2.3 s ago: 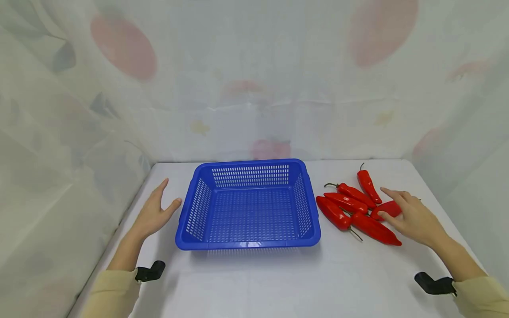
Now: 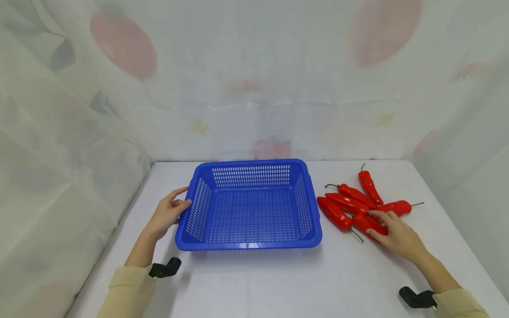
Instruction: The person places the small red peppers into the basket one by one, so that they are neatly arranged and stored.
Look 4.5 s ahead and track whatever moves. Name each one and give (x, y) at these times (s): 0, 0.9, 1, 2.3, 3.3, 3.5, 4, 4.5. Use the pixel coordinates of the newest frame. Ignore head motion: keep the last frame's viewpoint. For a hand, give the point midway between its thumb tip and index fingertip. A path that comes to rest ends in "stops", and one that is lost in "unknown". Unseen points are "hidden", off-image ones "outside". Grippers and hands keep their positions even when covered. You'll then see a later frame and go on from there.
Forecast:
red pepper: (375, 230) (374, 229) (374, 230) (370, 208) (349, 188) (342, 186) (326, 181) (309, 184)
right hand: (366, 225) (364, 228) (363, 228) (363, 205) (342, 184) (335, 182) (320, 176) (302, 176)

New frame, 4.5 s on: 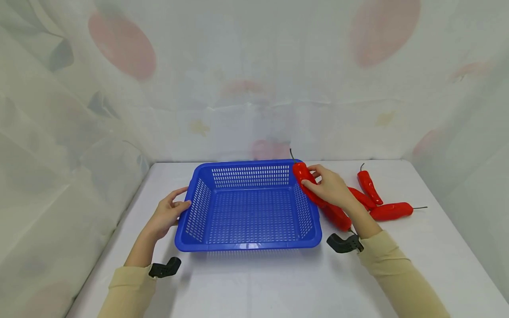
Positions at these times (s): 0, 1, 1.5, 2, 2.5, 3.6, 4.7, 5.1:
red pepper: (309, 184) (274, 188) (262, 193) (251, 198) (240, 202) (224, 211) (215, 221) (213, 222)
right hand: (301, 176) (268, 180) (256, 185) (246, 191) (235, 194) (219, 205) (211, 219) (209, 218)

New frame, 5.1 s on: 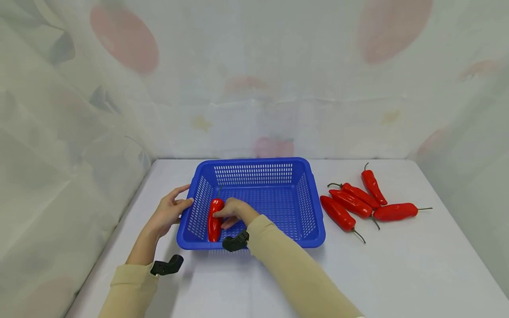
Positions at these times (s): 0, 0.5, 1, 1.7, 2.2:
right hand: (212, 216) (211, 217) (211, 219) (215, 210) (219, 199)

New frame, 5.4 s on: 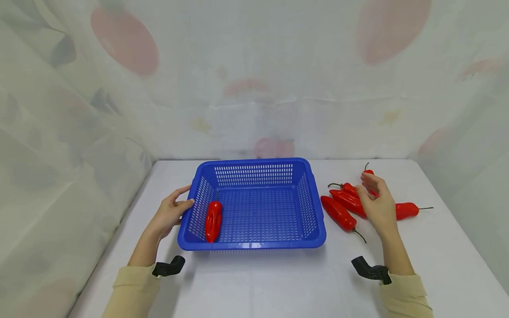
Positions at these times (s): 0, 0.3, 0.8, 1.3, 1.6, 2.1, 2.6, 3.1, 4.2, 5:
right hand: (358, 183) (379, 189) (404, 200) (414, 208) (412, 210) (408, 209) (408, 208) (406, 206) (408, 207) (399, 205)

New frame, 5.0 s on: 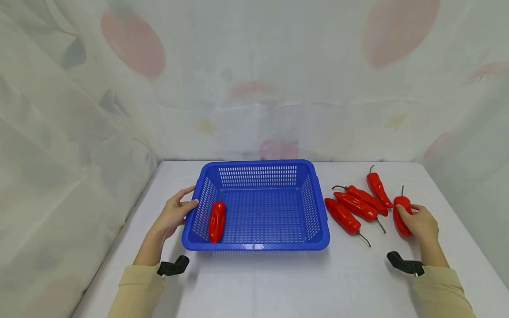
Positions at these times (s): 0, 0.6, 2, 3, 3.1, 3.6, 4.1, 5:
red pepper: (402, 216) (404, 216) hidden (366, 185) (364, 183) (349, 178) (332, 175) (294, 178)

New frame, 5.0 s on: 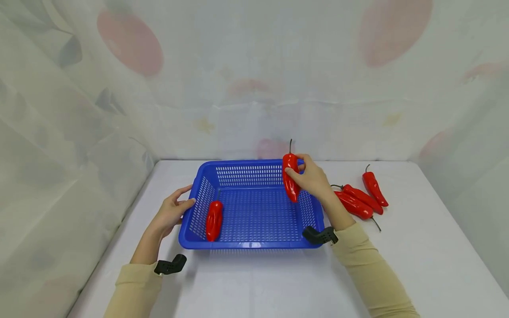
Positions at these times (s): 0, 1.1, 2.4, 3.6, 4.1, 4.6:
red pepper: (291, 178) (252, 191) (231, 206) (231, 218) (228, 221) (227, 221)
right hand: (287, 163) (245, 177) (224, 193) (226, 207) (225, 213) (224, 212)

